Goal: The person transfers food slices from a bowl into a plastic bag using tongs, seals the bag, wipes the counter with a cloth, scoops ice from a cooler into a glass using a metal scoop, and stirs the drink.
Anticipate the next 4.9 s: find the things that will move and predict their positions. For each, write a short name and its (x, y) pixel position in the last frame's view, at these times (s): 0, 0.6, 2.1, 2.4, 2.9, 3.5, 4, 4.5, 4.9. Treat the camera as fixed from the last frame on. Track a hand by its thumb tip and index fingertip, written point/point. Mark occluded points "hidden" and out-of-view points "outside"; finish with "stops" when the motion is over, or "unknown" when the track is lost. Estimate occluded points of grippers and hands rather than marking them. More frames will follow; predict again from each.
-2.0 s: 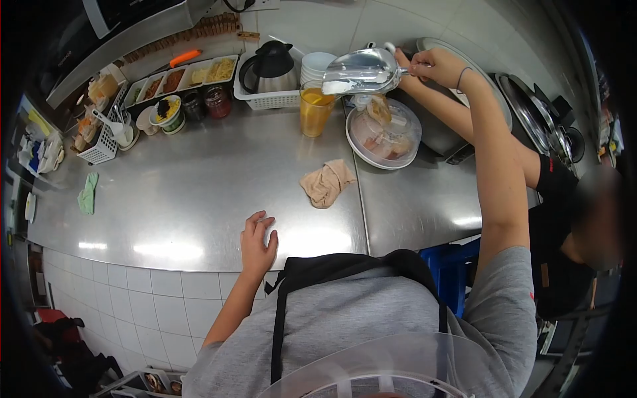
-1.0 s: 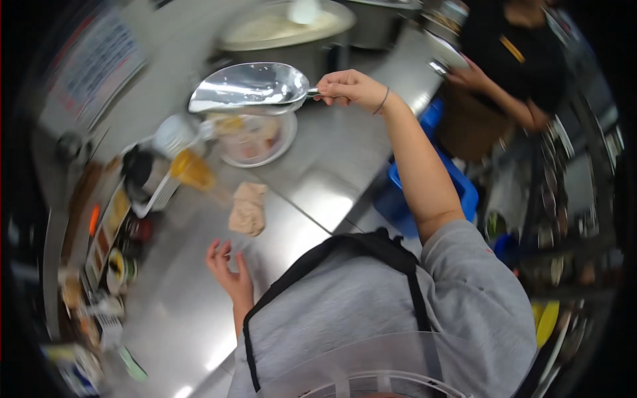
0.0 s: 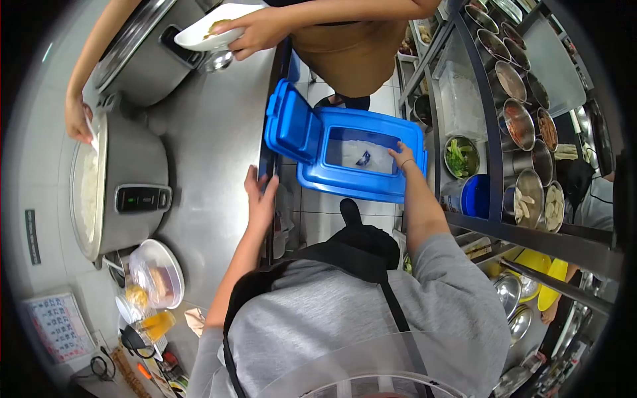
blue cooler with flip lid: (360, 155) (360, 155) (295, 143) hidden hidden hidden hidden hidden hidden
beige cloth: (195, 320) (195, 320) (195, 320) (195, 320) (196, 325) (302, 349) (306, 352) (238, 397) (203, 368)
left hand: (278, 181)/(251, 165) (336, 142)/(327, 114) (262, 123)/(246, 109) (250, 180)/(238, 163) (207, 336)/(200, 333) (298, 354)/(292, 345) (293, 354)/(300, 348) outside outside
right hand: (387, 150)/(398, 144) (435, 154)/(429, 161) (308, 132)/(316, 139) (365, 178)/(371, 173) (297, 299)/(300, 297) (296, 346)/(273, 343) (333, 315)/(329, 304) outside/(239, 394) (212, 373)/(204, 372)

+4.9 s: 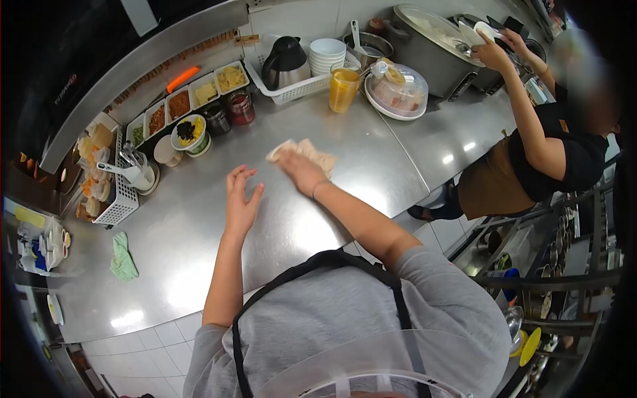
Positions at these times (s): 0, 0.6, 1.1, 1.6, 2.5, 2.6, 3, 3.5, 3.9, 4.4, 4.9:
beige cloth: (304, 156) (453, 204) (368, 148) (356, 92) (403, 171) stops
glass of orange drink with lemon slice: (343, 90) (343, 87) (335, 87) (307, 88) (313, 155) stops
metal stirring spoon: (362, 76) (362, 76) (354, 72) (330, 73) (331, 141) (320, 142) (320, 143) (318, 147) (318, 148) (314, 149) (316, 144)
left hand: (262, 185)/(254, 172) (360, 89)/(330, 57) (357, 80)/(327, 54) (334, 80)/(301, 47) (326, 169)/(278, 123) (294, 169)/(241, 131) (196, 235)/(164, 236) (197, 248)/(172, 245) (196, 249)/(176, 244) (196, 250)/(183, 245) (197, 247)/(187, 242)
right hand: (295, 171)/(284, 161) (462, 187)/(466, 179) (353, 155)/(344, 144) (352, 97)/(351, 88) (330, 142)/(329, 132) (323, 136)/(321, 131) (318, 134)/(317, 135) (311, 140)/(312, 141) (311, 139)/(313, 141) (310, 140)/(311, 143) (314, 134)/(315, 135)

